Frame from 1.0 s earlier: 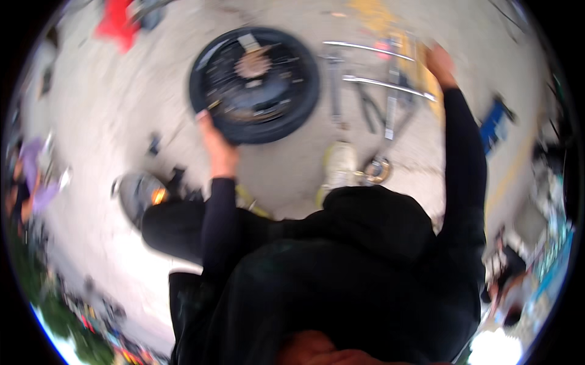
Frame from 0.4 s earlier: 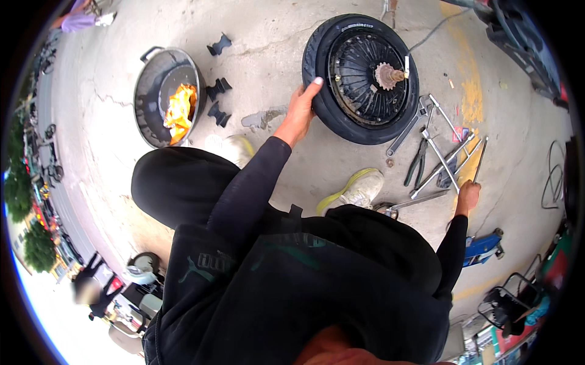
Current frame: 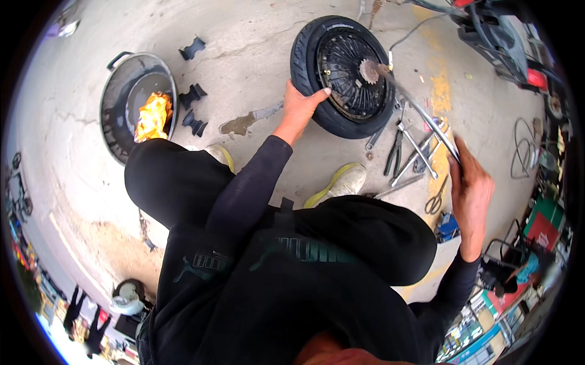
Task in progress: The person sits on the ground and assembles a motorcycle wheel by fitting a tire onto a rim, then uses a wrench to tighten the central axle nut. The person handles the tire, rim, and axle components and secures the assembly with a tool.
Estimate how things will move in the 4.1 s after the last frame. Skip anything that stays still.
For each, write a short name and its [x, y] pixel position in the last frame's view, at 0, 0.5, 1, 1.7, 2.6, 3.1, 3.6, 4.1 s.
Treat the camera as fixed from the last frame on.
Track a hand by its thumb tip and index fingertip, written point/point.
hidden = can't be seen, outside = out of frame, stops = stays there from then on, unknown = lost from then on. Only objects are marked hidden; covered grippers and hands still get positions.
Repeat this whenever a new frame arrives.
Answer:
long metal tire lever: [424, 116] [324, 90] [322, 78] [359, 66] [369, 68] [360, 92] [339, 116] [406, 167]
left hand: [328, 90]/[309, 77] [337, 94]/[319, 83] [335, 93]/[316, 82] [328, 93]/[313, 81] [324, 87]/[312, 70] [320, 79]/[307, 70] [308, 78]/[298, 75] [302, 60]/[301, 66]
right hand: [455, 156]/[457, 132] [374, 123]/[374, 116] [360, 105]/[356, 99] [391, 70]/[410, 65] [399, 72]/[423, 71] [383, 102]/[397, 105] [355, 138]/[367, 146] [380, 184]/[365, 194]

